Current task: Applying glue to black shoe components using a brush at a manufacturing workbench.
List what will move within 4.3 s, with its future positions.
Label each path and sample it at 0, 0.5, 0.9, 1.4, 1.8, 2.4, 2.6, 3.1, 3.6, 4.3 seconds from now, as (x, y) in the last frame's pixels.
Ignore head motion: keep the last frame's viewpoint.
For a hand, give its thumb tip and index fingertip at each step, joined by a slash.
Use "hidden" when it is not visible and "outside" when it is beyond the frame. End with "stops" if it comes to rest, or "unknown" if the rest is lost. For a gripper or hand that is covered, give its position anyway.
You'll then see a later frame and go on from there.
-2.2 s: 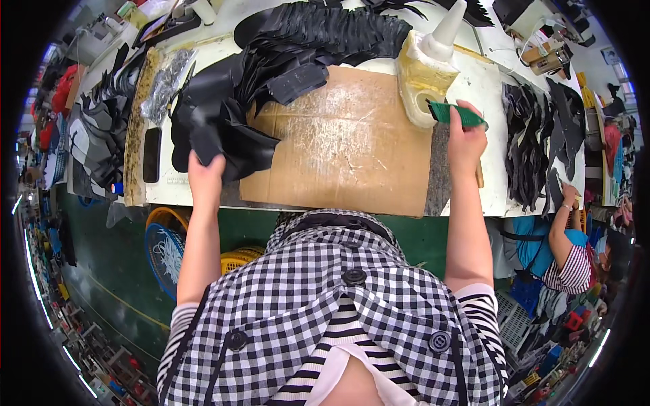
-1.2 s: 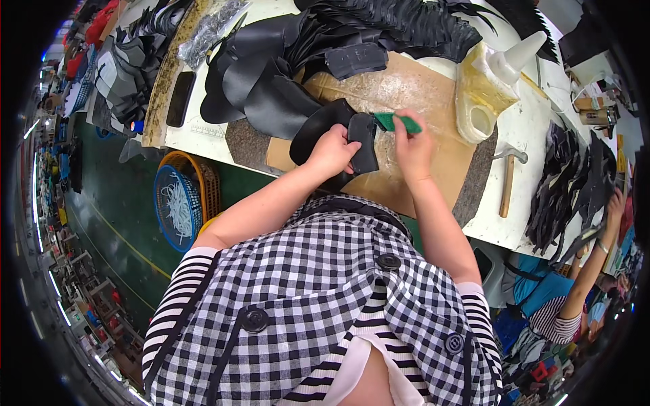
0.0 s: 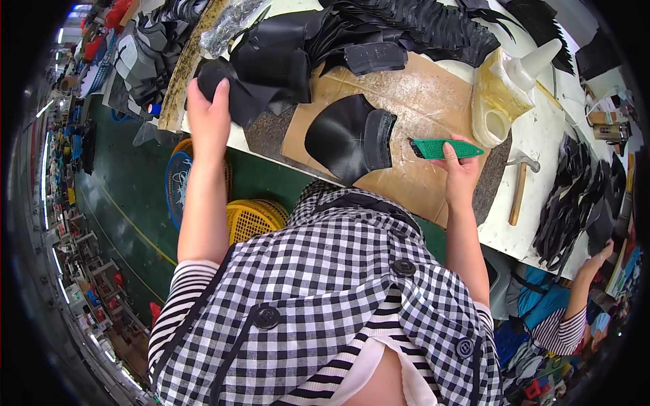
green glue brush: (445, 149) (440, 153) (404, 125) (389, 142) (407, 154) (436, 152) (439, 152) (422, 142) (387, 145) (398, 172)
black leather shoe piece: (236, 91) (345, 138) (344, 136) (344, 137) (344, 138) (341, 139) (341, 139) hidden hidden hidden
black leather shoe piece: hidden (274, 79) (274, 79) (274, 79) (274, 79) (253, 72) (291, 122) (337, 139) stops
left hand: (235, 79)/(225, 77) (374, 135)/(365, 121) (369, 139)/(357, 128) (365, 149)/(357, 136) (367, 151)/(356, 133) (263, 74)/(250, 72) (312, 118)/(301, 115) (365, 144)/(354, 132) (361, 151)/(351, 144) (361, 152)/(352, 145)
right hand: (446, 143)/(451, 134) (440, 147)/(446, 139) (407, 121)/(411, 115) (396, 139)/(396, 129) (407, 154)/(409, 145) (434, 147)/(441, 139) (438, 147)/(445, 140) (419, 141)/(430, 135) (390, 136)/(393, 129) (397, 174)/(397, 166)

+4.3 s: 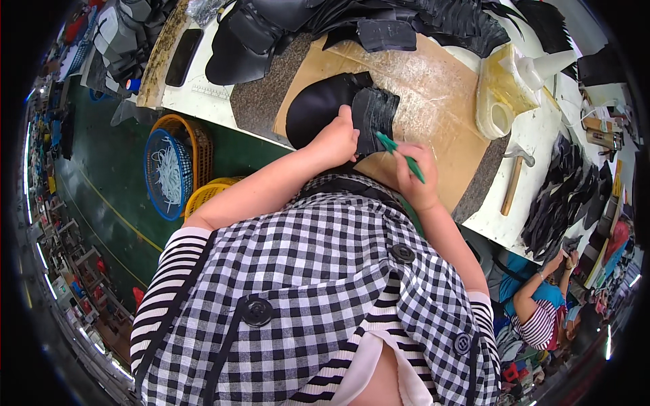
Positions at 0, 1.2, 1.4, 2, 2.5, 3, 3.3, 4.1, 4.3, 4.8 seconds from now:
green glue brush: (400, 156) (519, 131) (515, 147) (441, 126) (388, 99) (391, 141) (400, 129) (442, 138) (437, 137) (407, 116)
black leather shoe piece: (242, 53) (222, 64) (309, 118) (323, 116) (323, 116) (321, 119) (322, 119) (320, 123) hidden hidden
black leather shoe piece: hidden hidden (238, 60) (238, 60) (238, 60) (238, 60) (238, 60) (198, 66) (291, 110) (315, 125)
left hand: (359, 132)/(350, 124) (210, 71)/(199, 63) (326, 115)/(315, 99) (346, 118)/(342, 110) (350, 121)/(342, 118) (349, 121)/(339, 116) (350, 121)/(342, 118) (197, 64)/(189, 62) (310, 108)/(295, 94) (343, 124)/(335, 101)
right hand: (399, 158)/(401, 150) (521, 126)/(526, 125) (518, 139)/(522, 137) (443, 117)/(449, 111) (391, 97)/(395, 90) (387, 132)/(389, 122) (392, 130)/(396, 120) (445, 129)/(450, 122) (441, 130)/(446, 123) (400, 116)/(410, 104)

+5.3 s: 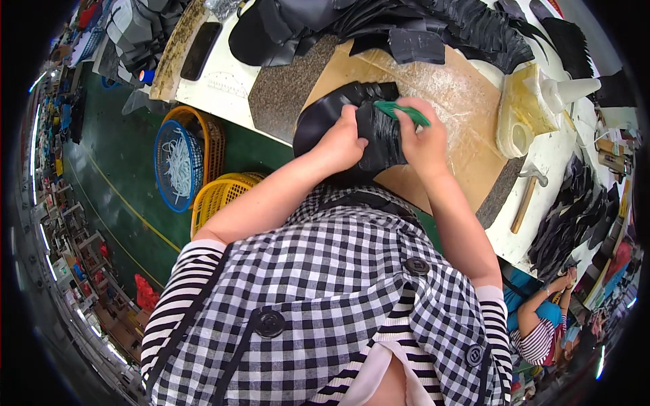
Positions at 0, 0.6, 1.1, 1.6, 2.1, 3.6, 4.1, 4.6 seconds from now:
green glue brush: (401, 114) (418, 168) (431, 156) (424, 142) (471, 165) (472, 167) (539, 166) (521, 162)
black leather shoe piece: (337, 134) (335, 137) (335, 137) (343, 137) (326, 105) hidden hidden hidden
black leather shoe piece: (413, 46) (413, 46) (413, 46) (413, 46) (413, 46) outside (365, 100) (382, 121)
left hand: (364, 141)/(353, 111) (364, 140)/(354, 110) (362, 131)/(350, 95) (361, 125)/(349, 102) (338, 95)/(355, 55) outside (389, 123)/(383, 99) (409, 121)/(400, 121)
right hand: (403, 121)/(403, 110) (411, 168)/(413, 160) (425, 153)/(431, 143) (422, 142)/(429, 134) (475, 164)/(483, 162) (478, 167)/(486, 165) (536, 160)/(545, 160) (520, 152)/(529, 148)

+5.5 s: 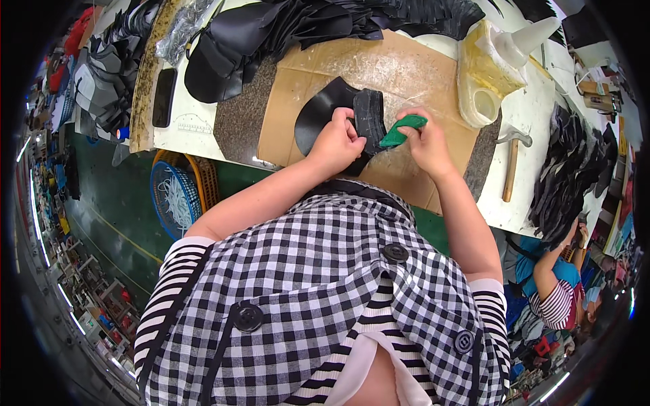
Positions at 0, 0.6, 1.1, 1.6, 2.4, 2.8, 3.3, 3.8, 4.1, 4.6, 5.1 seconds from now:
green glue brush: (401, 131) (439, 142) (437, 141) (435, 140) (388, 111) (413, 146) (441, 145) (495, 106) (505, 125) (408, 114) (377, 98)
black leather shoe piece: (242, 26) (240, 22) (258, 85) (338, 125) (339, 127) (338, 128) (342, 133) (342, 133) (342, 133) hidden hidden
black leather shoe piece: hidden hidden hidden (211, 75) (211, 75) (211, 75) (216, 65) (188, 91) (311, 134) (332, 133) (330, 134)
left hand: (363, 141)/(353, 118) (281, 7)/(266, 14) (271, 79)/(271, 71) (364, 123)/(354, 109) (365, 141)/(348, 124) (366, 141)/(350, 126) (231, 48)/(226, 54) (189, 73)/(185, 73) (316, 127)/(308, 116) (355, 130)/(357, 123) (352, 135)/(348, 127)
right hand: (403, 128)/(404, 119) (441, 138)/(448, 126) unknown

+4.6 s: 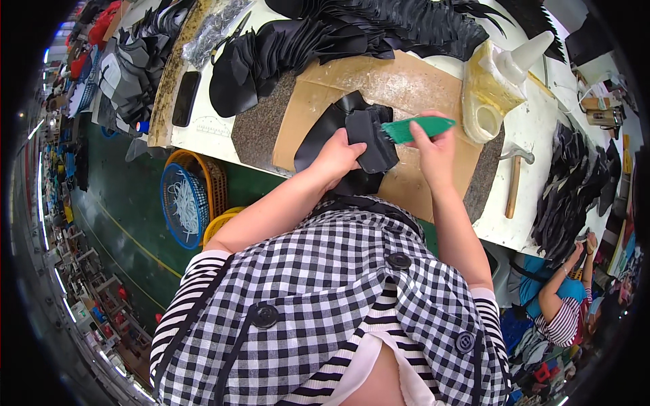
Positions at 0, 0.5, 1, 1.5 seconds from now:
green glue brush: (415, 129) (387, 113) (407, 151) (450, 145)
left hand: (365, 143)/(368, 137) (363, 148)/(359, 141) (361, 149)/(356, 141) (308, 101)/(307, 108)
right hand: (415, 124)/(423, 114) (391, 114)/(395, 104) (404, 147)/(406, 136) (451, 141)/(458, 130)

